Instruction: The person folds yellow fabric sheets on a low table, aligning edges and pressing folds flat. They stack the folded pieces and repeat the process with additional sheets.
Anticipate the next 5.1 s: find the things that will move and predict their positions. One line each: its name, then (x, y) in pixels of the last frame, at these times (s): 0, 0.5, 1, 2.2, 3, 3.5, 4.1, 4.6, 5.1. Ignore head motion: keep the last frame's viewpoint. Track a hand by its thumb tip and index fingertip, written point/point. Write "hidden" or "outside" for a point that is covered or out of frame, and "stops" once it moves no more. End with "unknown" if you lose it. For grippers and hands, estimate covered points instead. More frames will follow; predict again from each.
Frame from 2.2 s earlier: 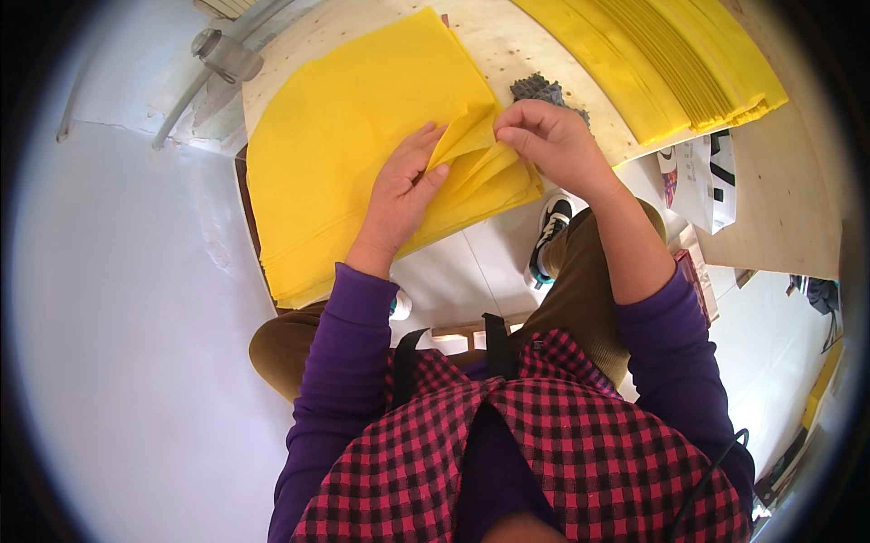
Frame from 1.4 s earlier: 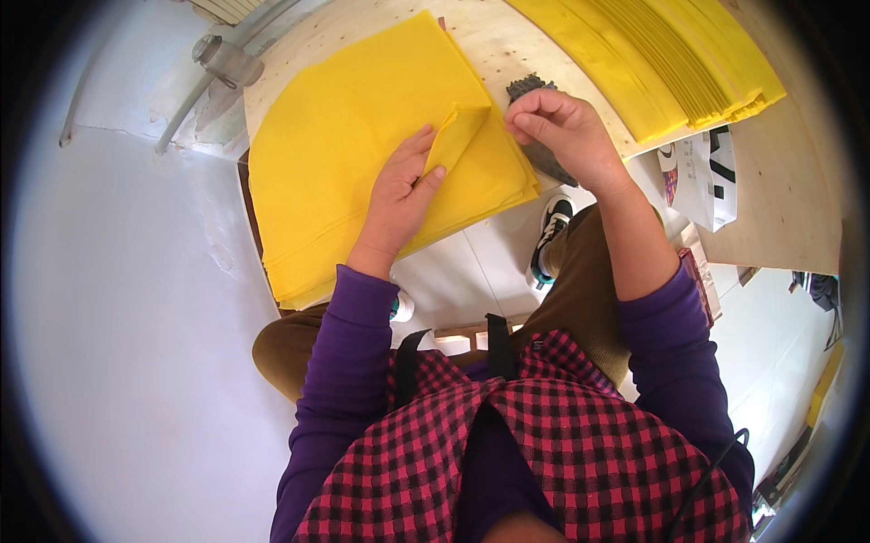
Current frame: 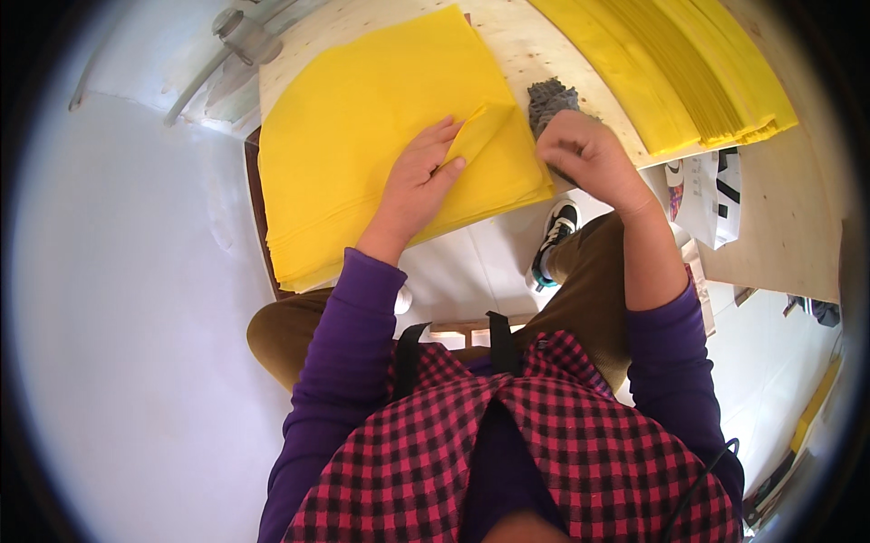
bunch of yellow fabric sheets: (385, 136) (388, 135) (387, 137) (386, 137) (385, 135) (379, 133) (367, 130) (354, 125) (341, 129)
left hand: (460, 164)/(468, 136) (460, 163)/(467, 137) (461, 162)/(468, 135) (468, 164)/(468, 138) (476, 176)/(473, 141) (479, 176)/(472, 125) (292, 249)/(304, 213) (286, 232)/(285, 213) (264, 214)/(261, 199)
right hand: (542, 153)/(547, 145) (562, 135)/(560, 124) (559, 151)/(555, 131) (520, 144)/(527, 142) (512, 136)/(515, 125) (518, 141)/(488, 115) (507, 136)/(498, 122) (509, 110)/(508, 106) (518, 93)/(512, 78)

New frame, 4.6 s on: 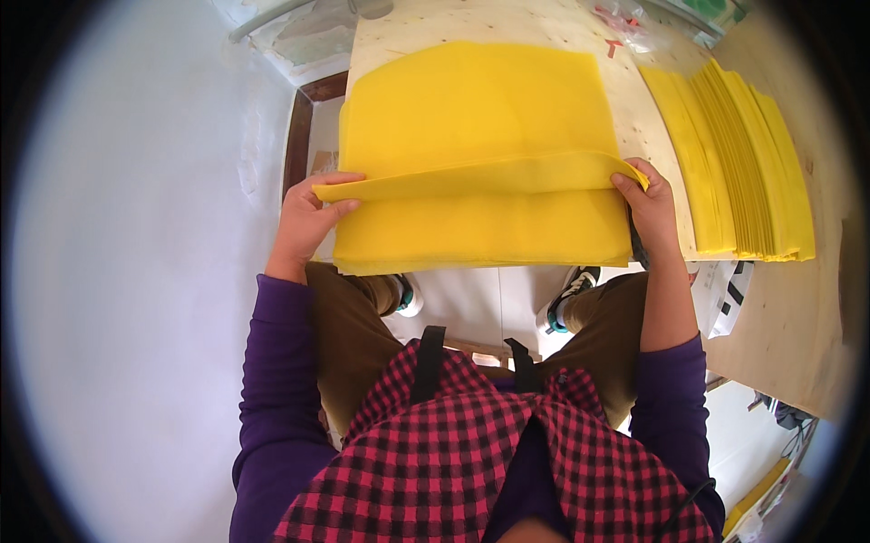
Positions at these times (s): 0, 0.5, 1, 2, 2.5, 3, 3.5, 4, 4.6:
left hand: (353, 202)/(360, 182) (338, 174)/(341, 156) (337, 164)/(345, 159) (339, 161)/(345, 164) (352, 177)/(354, 170) (362, 191)/(361, 172) (332, 160)/(353, 167) (348, 167)/(362, 173) (362, 183)/(366, 174)
right hand: (611, 174)/(611, 170) (627, 164)/(626, 149) (623, 158)/(614, 150) (615, 154)/(608, 152) (622, 152)/(614, 150) (579, 206)/(590, 157) (557, 237)/(580, 211) (556, 219)/(567, 175) (538, 234)/(545, 160)

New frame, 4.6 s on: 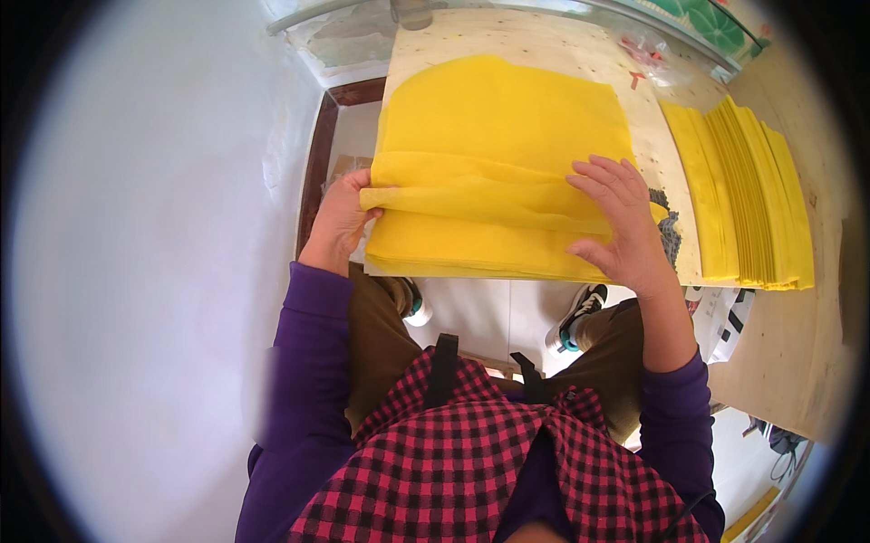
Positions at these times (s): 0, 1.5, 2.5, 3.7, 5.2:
left hand: (396, 185)/(399, 177) (371, 175)/(381, 170) (373, 165)/(387, 165) (380, 168)/(381, 171) (394, 167)/(389, 168)
right hand: (565, 247)/(575, 180) (640, 248)/(629, 225) (634, 175)/(630, 175) (633, 176)/(645, 165) unknown

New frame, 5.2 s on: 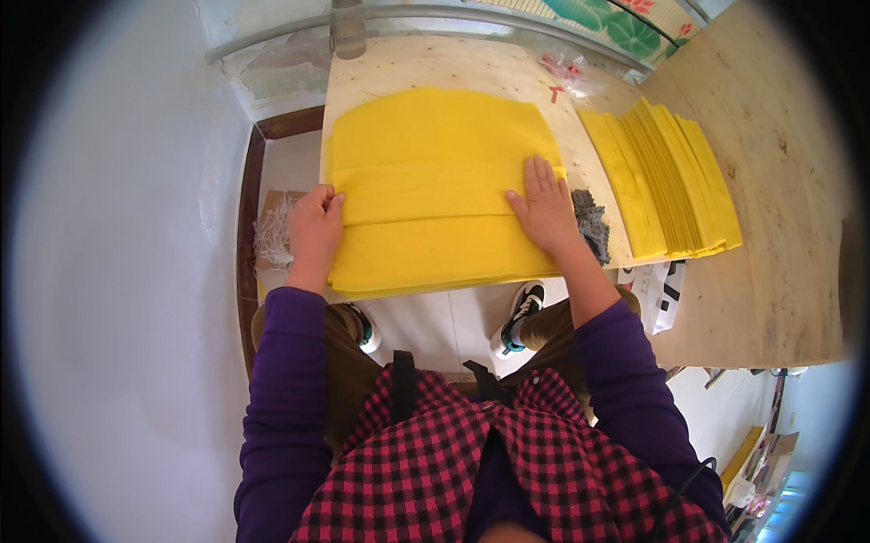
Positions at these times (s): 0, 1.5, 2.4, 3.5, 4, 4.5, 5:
left hand: (338, 196)/(332, 198) (423, 205)/(400, 165) (457, 208)/(442, 163) (461, 234)/(456, 195) (330, 207)/(339, 203) (323, 204)/(336, 203) (339, 183)/(342, 179)

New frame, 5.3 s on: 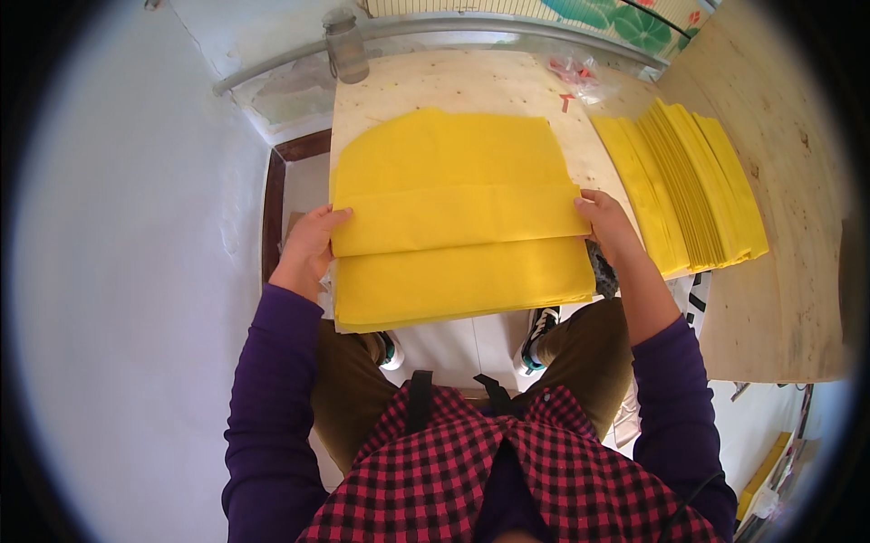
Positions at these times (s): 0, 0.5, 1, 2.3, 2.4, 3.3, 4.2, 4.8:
bunch of yellow fabric sheets: (454, 181) (457, 181) (461, 176) (456, 196) (456, 197) (458, 196) (443, 199) (446, 196)
left hand: (347, 208)/(353, 205) (357, 152)/(362, 151) (347, 161)/(346, 145) (339, 204)/(347, 193) (337, 206)/(347, 194) (334, 212)/(354, 204) (338, 212)/(355, 205) (393, 189)/(391, 161)
right hand: (575, 196)/(573, 193) (555, 147)/(554, 151) (565, 159)/(567, 152) (569, 175)/(566, 174) (573, 173)/(567, 172) (562, 156)/(561, 152) (458, 203)/(473, 161) (456, 203)/(472, 163)

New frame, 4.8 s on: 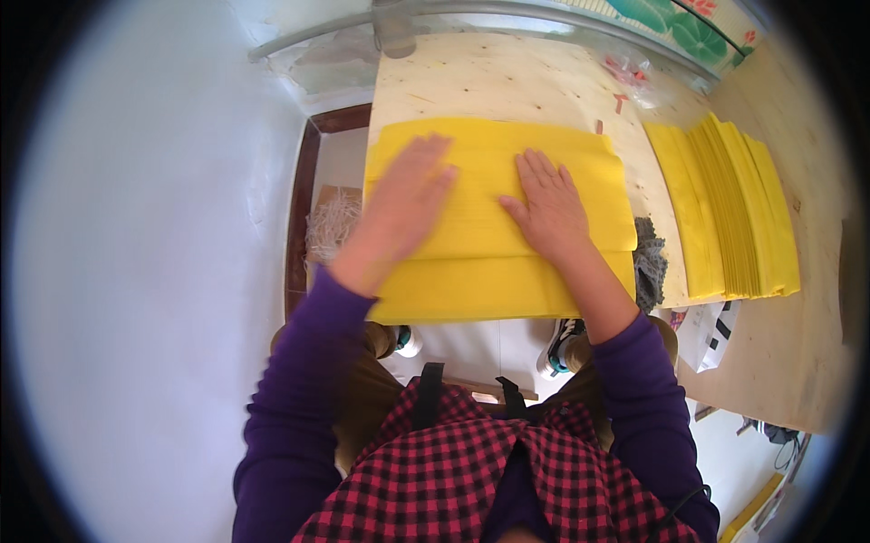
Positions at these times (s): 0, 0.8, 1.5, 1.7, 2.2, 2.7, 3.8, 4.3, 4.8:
left hand: (443, 174)/(443, 144) (492, 190)/(472, 157) (497, 189)/(484, 155) (494, 190)/(487, 159) (496, 192)/(487, 163) (504, 194)/(491, 167) (496, 192)/(473, 157) (512, 182)/(474, 146) (482, 184)/(444, 148)
right hand: (505, 196)/(525, 156) (477, 163)/(505, 135) (539, 179)/(572, 159) (560, 165)/(582, 141) (569, 167)/(570, 152) (541, 174)/(550, 144) unknown

